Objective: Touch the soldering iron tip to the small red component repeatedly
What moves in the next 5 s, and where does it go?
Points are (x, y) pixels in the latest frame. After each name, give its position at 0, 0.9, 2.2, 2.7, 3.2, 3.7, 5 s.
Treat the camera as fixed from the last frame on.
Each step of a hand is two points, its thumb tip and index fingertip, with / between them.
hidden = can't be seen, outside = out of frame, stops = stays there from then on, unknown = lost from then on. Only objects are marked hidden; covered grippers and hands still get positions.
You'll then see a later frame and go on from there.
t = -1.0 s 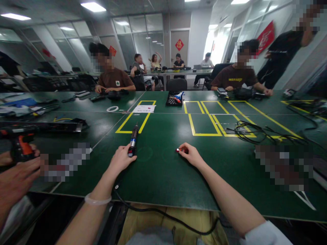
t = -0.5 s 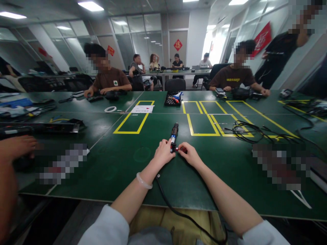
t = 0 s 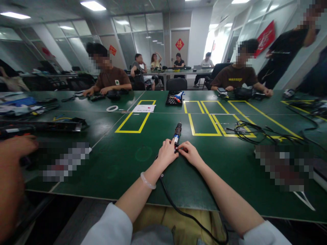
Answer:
black and blue corded soldering iron: (176, 137) (168, 137) (105, 146) stops
left hand: (178, 153)/(176, 142) (168, 151)/(165, 139) (116, 149)/(113, 149) (181, 147)/(183, 139) (180, 144)/(181, 141) (181, 150)/(179, 147) (176, 151)/(175, 148)

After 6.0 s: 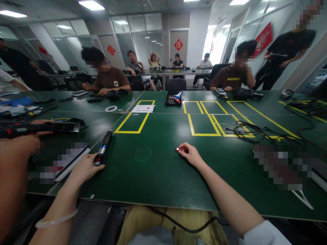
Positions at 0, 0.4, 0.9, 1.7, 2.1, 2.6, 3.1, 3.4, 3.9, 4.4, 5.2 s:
black and blue corded soldering iron: (103, 148) (127, 143) (173, 136) (184, 136) (165, 139) (104, 151) (99, 151) stops
small red component: (177, 150) (178, 150) (180, 148) hidden hidden hidden (96, 158) (132, 154) (181, 149) stops
left hand: (104, 163)/(100, 155) (131, 158)/(125, 150) (175, 152)/(170, 142) (185, 149)/(179, 139) (163, 154)/(158, 142) (102, 165)/(97, 157) (108, 158)/(105, 158) (161, 145)/(162, 145) (184, 147)/(185, 140) (183, 148)/(181, 148) (181, 151)/(180, 149)
right hand: (179, 152)/(179, 149) (180, 152)/(179, 150) (183, 150)/(182, 149) (186, 149)/(184, 148) (186, 149)/(184, 148) (183, 151)/(181, 150) stops

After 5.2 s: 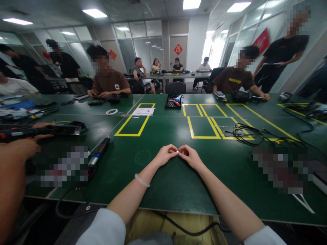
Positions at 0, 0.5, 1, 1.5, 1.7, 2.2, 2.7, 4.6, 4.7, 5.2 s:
black and blue corded soldering iron: (98, 156) (98, 156) (98, 156) (98, 156) (98, 156) (98, 156) (98, 156) (98, 157) (106, 155) (150, 144)
left hand: (178, 154)/(178, 152) (178, 153)/(178, 152) (179, 153)/(178, 152) (179, 153)/(177, 153) (179, 154)/(178, 152) (179, 153)/(178, 151) (179, 154)/(178, 152) (97, 172)/(93, 165) unknown

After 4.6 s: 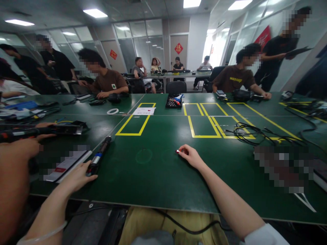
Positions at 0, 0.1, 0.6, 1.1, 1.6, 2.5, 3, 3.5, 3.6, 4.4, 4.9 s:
black and blue corded soldering iron: (99, 155) (107, 153) (151, 142) (175, 138) (176, 138) (177, 138) (170, 139) (130, 144) (121, 146) (101, 150) (101, 150)

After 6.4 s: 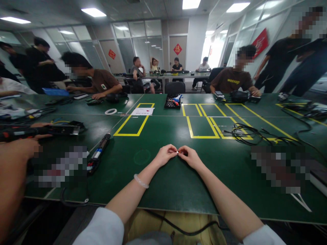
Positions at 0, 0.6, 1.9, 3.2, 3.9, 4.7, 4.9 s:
black and blue corded soldering iron: (99, 152) (99, 152) hidden (176, 139) stops

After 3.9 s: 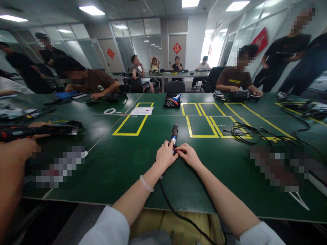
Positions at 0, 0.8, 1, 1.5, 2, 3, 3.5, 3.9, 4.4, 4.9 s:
black and blue corded soldering iron: (174, 138) (174, 139) (174, 138) (174, 138) (170, 138) (107, 145) (98, 148) stops
left hand: (177, 153)/(175, 140) (177, 151)/(173, 140) (177, 151)/(174, 140) (177, 151)/(173, 139) (173, 151)/(169, 140) (107, 155)/(102, 151) (101, 155)/(97, 158) (147, 146)/(148, 147) (177, 151)/(175, 153) (177, 152)/(176, 151)

